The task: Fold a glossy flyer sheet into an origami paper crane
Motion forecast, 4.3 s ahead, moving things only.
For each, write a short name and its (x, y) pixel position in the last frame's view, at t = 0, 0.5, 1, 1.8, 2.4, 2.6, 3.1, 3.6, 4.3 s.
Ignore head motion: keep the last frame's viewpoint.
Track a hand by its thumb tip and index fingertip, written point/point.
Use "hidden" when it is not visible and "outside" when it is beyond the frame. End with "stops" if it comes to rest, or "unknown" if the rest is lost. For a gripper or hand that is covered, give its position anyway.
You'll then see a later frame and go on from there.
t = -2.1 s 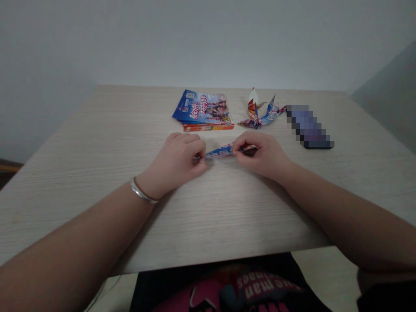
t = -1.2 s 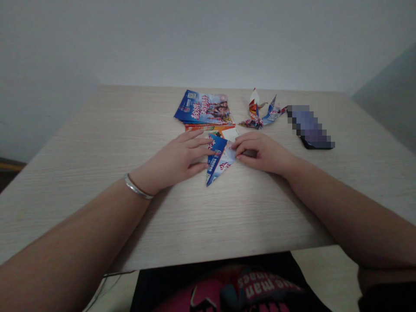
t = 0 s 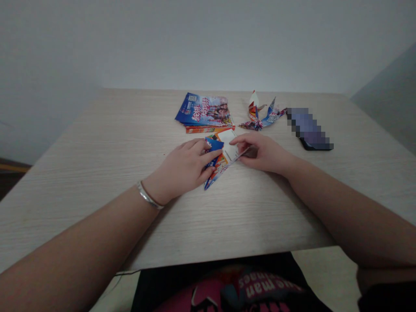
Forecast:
creased glossy flyer sheet: (222, 156) (228, 158) (226, 158) (220, 147) (223, 147) (223, 146) (224, 145) (225, 155) (226, 151)
left hand: (214, 167)/(221, 152) (218, 163)/(226, 156) (209, 152)/(209, 156) (206, 153)/(209, 129) (197, 159)/(205, 145) (193, 158)/(201, 150) (193, 161)/(202, 159) (208, 161)/(211, 160) (202, 165)/(211, 155)
right hand: (242, 158)/(231, 148) (249, 173)/(251, 169) (259, 164)/(253, 167) (239, 153)/(241, 153) (248, 162)/(240, 148) (251, 159)/(243, 151) (255, 148)/(249, 147) (248, 161)/(243, 167) (243, 181)/(236, 161)

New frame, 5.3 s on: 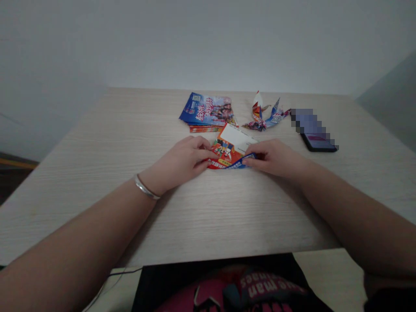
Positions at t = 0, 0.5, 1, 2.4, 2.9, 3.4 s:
left hand: (211, 161)/(218, 160) (218, 178)/(227, 165) (219, 188)/(224, 162) (219, 184)/(223, 160) (220, 183)/(225, 160) (223, 186)/(227, 162)
right hand: (243, 162)/(245, 165) (242, 154)/(246, 157) (241, 152)/(246, 154) (245, 152)/(252, 155) (246, 153)/(252, 156) (232, 154)/(239, 153)

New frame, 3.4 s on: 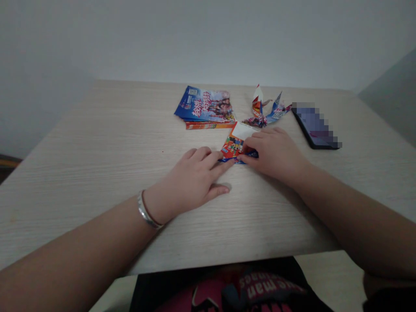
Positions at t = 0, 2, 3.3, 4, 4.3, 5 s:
right hand: (239, 155)/(246, 154) (244, 159)/(250, 162) (245, 158)/(251, 163) (244, 160)/(249, 163) (241, 149)/(245, 150) (241, 149)/(245, 149)

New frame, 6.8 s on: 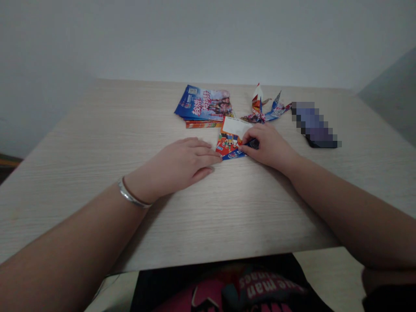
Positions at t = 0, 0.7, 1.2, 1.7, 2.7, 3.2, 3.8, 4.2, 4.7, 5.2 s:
creased glossy flyer sheet: (233, 140) (233, 140) (234, 140) (235, 138) (238, 137) (244, 136) (248, 137) (249, 138) (237, 138) (233, 135)
left hand: (213, 170)/(221, 162) (216, 172)/(219, 162) (215, 165)/(223, 155) (222, 175)/(225, 162) (221, 174)/(224, 161) (220, 169)/(225, 159) (219, 167)/(221, 163) (217, 164)/(221, 162) (220, 163)/(222, 156) (228, 151)/(222, 154)
right hand: (239, 147)/(243, 147) (239, 145)/(243, 149) (240, 146)/(245, 148) (242, 145)/(244, 144) (248, 157)/(240, 160) (267, 154)/(259, 159) (282, 152)/(274, 155) (287, 149)/(282, 155) (246, 156)/(237, 154) (239, 151)/(235, 151)

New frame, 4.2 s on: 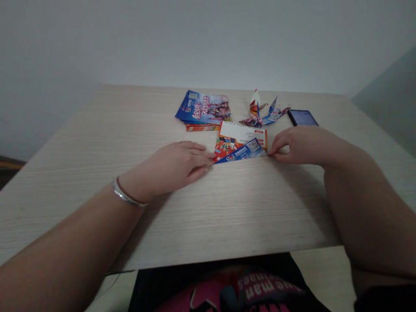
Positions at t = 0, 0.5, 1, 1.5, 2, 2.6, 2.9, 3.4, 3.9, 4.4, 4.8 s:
creased glossy flyer sheet: (241, 143) (230, 144) (225, 141) (223, 144) (222, 142) (220, 143) (223, 143) (222, 141) (221, 145) (225, 148) (235, 145)
left hand: (210, 168)/(215, 165) (214, 167)/(216, 160) (220, 156)/(215, 158) (214, 155)/(210, 161) (201, 151)/(199, 158) (201, 151)/(203, 151) (213, 150)/(210, 153) (217, 157)/(214, 158) (209, 158)/(207, 160) (200, 160)/(201, 162) (191, 156)/(192, 158)
right hand: (276, 154)/(273, 159) (238, 160)/(230, 158) (230, 155)/(227, 156) (236, 157)/(233, 158) (253, 148)/(250, 149) (242, 146)/(241, 148) (234, 153)/(233, 158) (221, 158)/(222, 161) (230, 157)/(227, 159) (240, 154)/(238, 156) (251, 146)/(250, 148)

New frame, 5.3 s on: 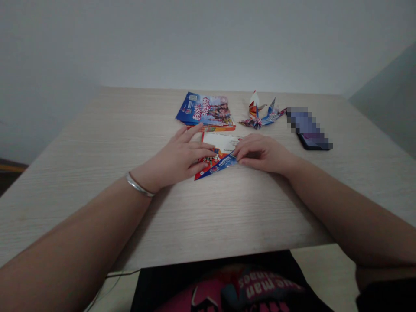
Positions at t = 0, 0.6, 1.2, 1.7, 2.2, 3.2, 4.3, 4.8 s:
creased glossy flyer sheet: (220, 154) (224, 155) (218, 156) (215, 157) (215, 153) (212, 148) (208, 147) (205, 144)
left hand: (207, 163)/(215, 159) (217, 174)/(226, 163) (214, 166)/(212, 167) (214, 174)/(218, 153) (214, 180)/(219, 162) (206, 154)/(202, 166) (199, 159)/(201, 154) (199, 167)/(207, 162)
right hand: (240, 163)/(240, 164) (240, 146)/(228, 133) (239, 149)/(230, 128) (237, 154)/(225, 149) (238, 170)/(228, 153) (236, 162)/(239, 163) (225, 163)/(217, 159) (227, 158)/(221, 156)

